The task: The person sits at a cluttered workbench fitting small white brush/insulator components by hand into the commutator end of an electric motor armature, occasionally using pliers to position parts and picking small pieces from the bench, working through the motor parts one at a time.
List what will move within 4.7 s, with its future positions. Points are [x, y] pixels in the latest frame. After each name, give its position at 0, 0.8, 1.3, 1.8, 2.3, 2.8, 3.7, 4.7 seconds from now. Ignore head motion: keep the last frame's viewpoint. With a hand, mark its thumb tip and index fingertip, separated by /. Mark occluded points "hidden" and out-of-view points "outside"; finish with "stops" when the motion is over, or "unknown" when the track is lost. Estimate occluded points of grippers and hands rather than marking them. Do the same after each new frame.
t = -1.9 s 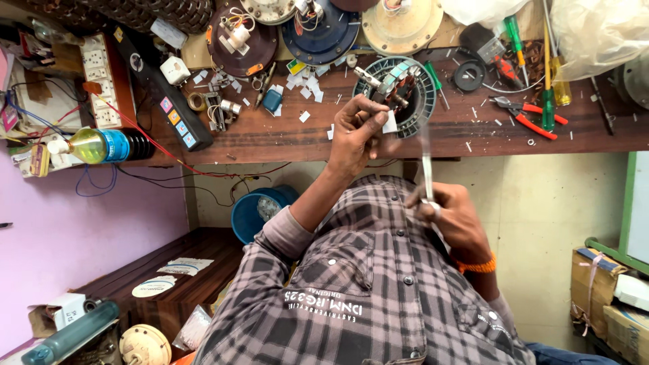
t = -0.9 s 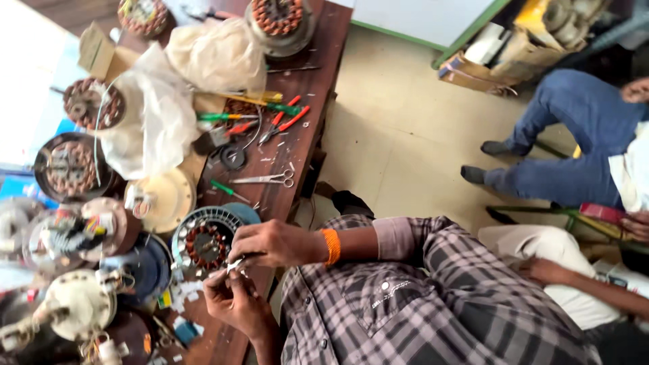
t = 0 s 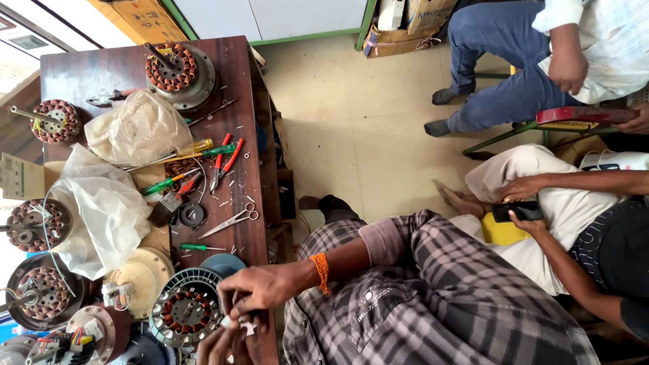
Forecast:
copper-wound motor armature with shaft: [186, 310] [186, 310] [182, 324] [177, 328] [181, 313] [193, 319] stops
small white insulation paper piece: [244, 325] [223, 320] [210, 316] hidden hidden hidden hidden hidden
small white insulation paper piece: hidden hidden hidden hidden hidden [240, 344] [280, 359] [325, 304]
left hand: [237, 327]/[224, 316] [258, 308]/[259, 306] [217, 323]/[184, 346] [206, 328]/[156, 341] [176, 312]/[166, 324] outside [282, 356]/[273, 359] [330, 311]/[321, 309]
right hand: [234, 316]/[232, 314] [261, 302]/[255, 299] [213, 311]/[212, 306] [176, 322]/[169, 317] [269, 249]/[266, 250] [251, 351]/[246, 351] outside/[255, 363] [329, 295]/[324, 293]

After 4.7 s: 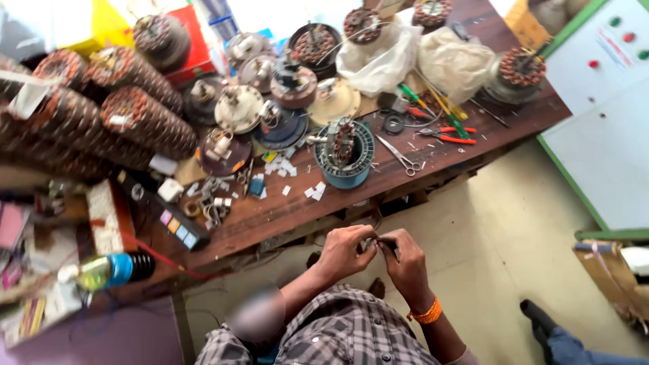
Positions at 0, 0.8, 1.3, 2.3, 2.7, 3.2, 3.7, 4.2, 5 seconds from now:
small white insulation paper piece: [376, 240] [347, 245] [352, 256] [376, 232] [348, 209] [360, 194] [409, 173] [396, 187] [377, 209]
left hand: [374, 245]/[374, 237] [346, 239]/[348, 239] [351, 253]/[357, 252] [372, 232]/[372, 227] [346, 210]/[348, 205] [358, 195]/[355, 193] [367, 194]/[369, 189] [367, 198]/[371, 191] [366, 182]/[371, 178]
right hand: [383, 242]/[384, 237] [421, 284]/[427, 290] outside [381, 235]/[379, 226] [352, 212]/[355, 205] [361, 193]/[366, 190] [413, 176]/[413, 173] [374, 198]/[381, 187] [388, 203]/[385, 205]

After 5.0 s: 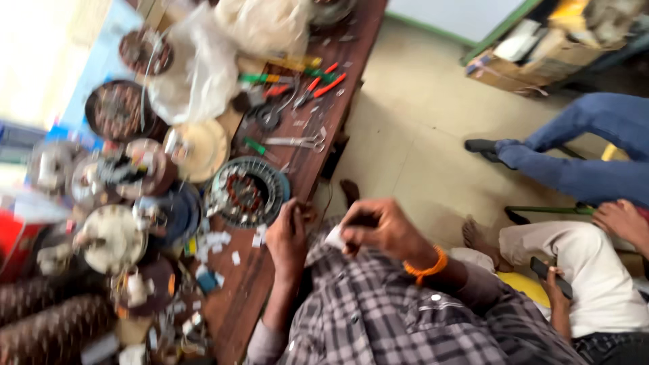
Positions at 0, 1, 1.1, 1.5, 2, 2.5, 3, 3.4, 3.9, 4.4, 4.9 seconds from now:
small white insulation paper piece: [336, 237] [320, 196] [319, 199] [317, 194] [305, 196] [312, 193] [316, 202] [311, 211] [294, 260] [285, 231] [283, 217]
left hand: [300, 209]/[301, 201] [312, 206]/[315, 194] [320, 208]/[315, 195] [312, 200]/[311, 192] [302, 200]/[297, 198] [312, 200]/[304, 192] [311, 206]/[311, 197] [301, 213]/[302, 205] [294, 266]/[292, 256] [285, 232]/[281, 228] [284, 220]/[283, 214]
right hand: [341, 225]/[338, 225] [325, 190]/[325, 190] [326, 190]/[325, 192] [318, 190]/[319, 188] [310, 195]/[307, 187] [311, 188]/[313, 183] [316, 193]/[315, 194] [313, 207]/[314, 203] [300, 252]/[298, 247] [295, 231]/[294, 219] [296, 225]/[295, 216]

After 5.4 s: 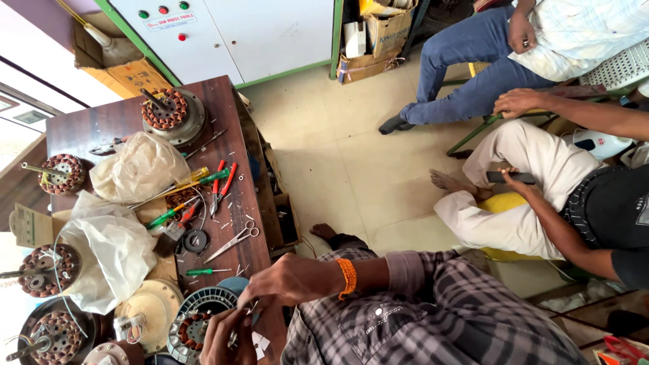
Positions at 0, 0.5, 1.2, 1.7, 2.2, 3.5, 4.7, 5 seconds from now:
small white insulation paper piece: [250, 307] [248, 306] [251, 301] [253, 324] [222, 318] [239, 329] outside outside
left hand: [246, 315]/[243, 309] [247, 306]/[241, 304] [250, 303]/[242, 298] [249, 320]/[246, 311] [221, 318]/[215, 311] [229, 314]/[229, 298] outside outside
right hand: [262, 315]/[245, 306] [261, 306]/[258, 298] [265, 307]/[261, 298] [268, 330]/[256, 321] [279, 291]/[276, 285] [278, 290]/[276, 287] [264, 268]/[265, 273] [258, 261]/[258, 266]

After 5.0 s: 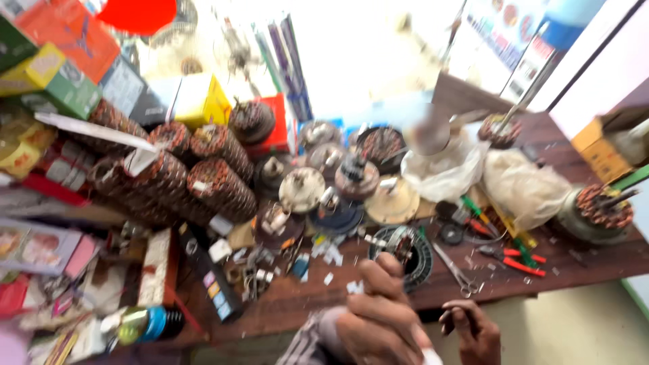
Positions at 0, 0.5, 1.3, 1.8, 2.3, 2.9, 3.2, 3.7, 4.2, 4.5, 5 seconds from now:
steel scissors: [453, 270] [453, 270] [453, 270] [453, 270] [453, 270] [453, 270] [453, 270] [462, 280] [471, 300] [451, 314] [408, 317]
small white insulation paper piece: [431, 357] [431, 326] hidden hidden [444, 287] [406, 345] [409, 336] [400, 317] [392, 293] [388, 281] [389, 288]
left hand: [412, 335]/[416, 327] [437, 336]/[436, 314] [376, 324]/[371, 315] [389, 346]/[379, 332] [389, 348]/[388, 328] [401, 343]/[402, 332] [413, 337]/[410, 320] [397, 311]/[400, 305] [388, 292]/[385, 282] [382, 277]/[383, 271] [383, 284]/[382, 280]
right hand: [456, 309]/[447, 306] [444, 337]/[449, 320] outside outside [450, 283]/[444, 277] [410, 358]/[407, 352] [414, 346]/[416, 338] [465, 286]/[470, 282] [463, 315]/[479, 295] [447, 353]/[425, 330] outside/[405, 363]

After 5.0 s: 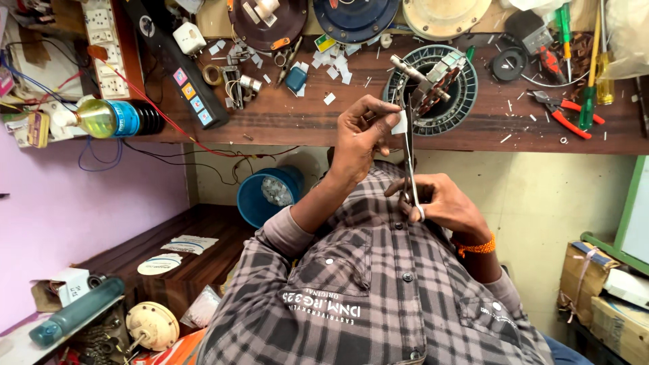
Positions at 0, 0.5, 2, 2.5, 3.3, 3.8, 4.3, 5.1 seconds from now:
steel scissors: [410, 157] [411, 152] [418, 154] [498, 146] [471, 114] stops
small white insulation paper piece: [399, 123] [401, 122] [410, 124] [408, 121] [416, 146] [419, 160] [422, 176] [430, 170]
left hand: [393, 117]/[393, 112] [396, 117]/[396, 110] [405, 118]/[407, 110] [402, 114]/[406, 105] [409, 146]/[403, 144] [413, 162]/[406, 159] [415, 182]/[422, 168] [418, 169]/[415, 167]
right hand: [401, 218]/[391, 197] [406, 219]/[396, 199] [411, 215]/[408, 203] [452, 178]/[451, 169] [437, 152]/[440, 140] [425, 159]/[434, 154] [428, 166]/[429, 166] [432, 174]/[436, 174]

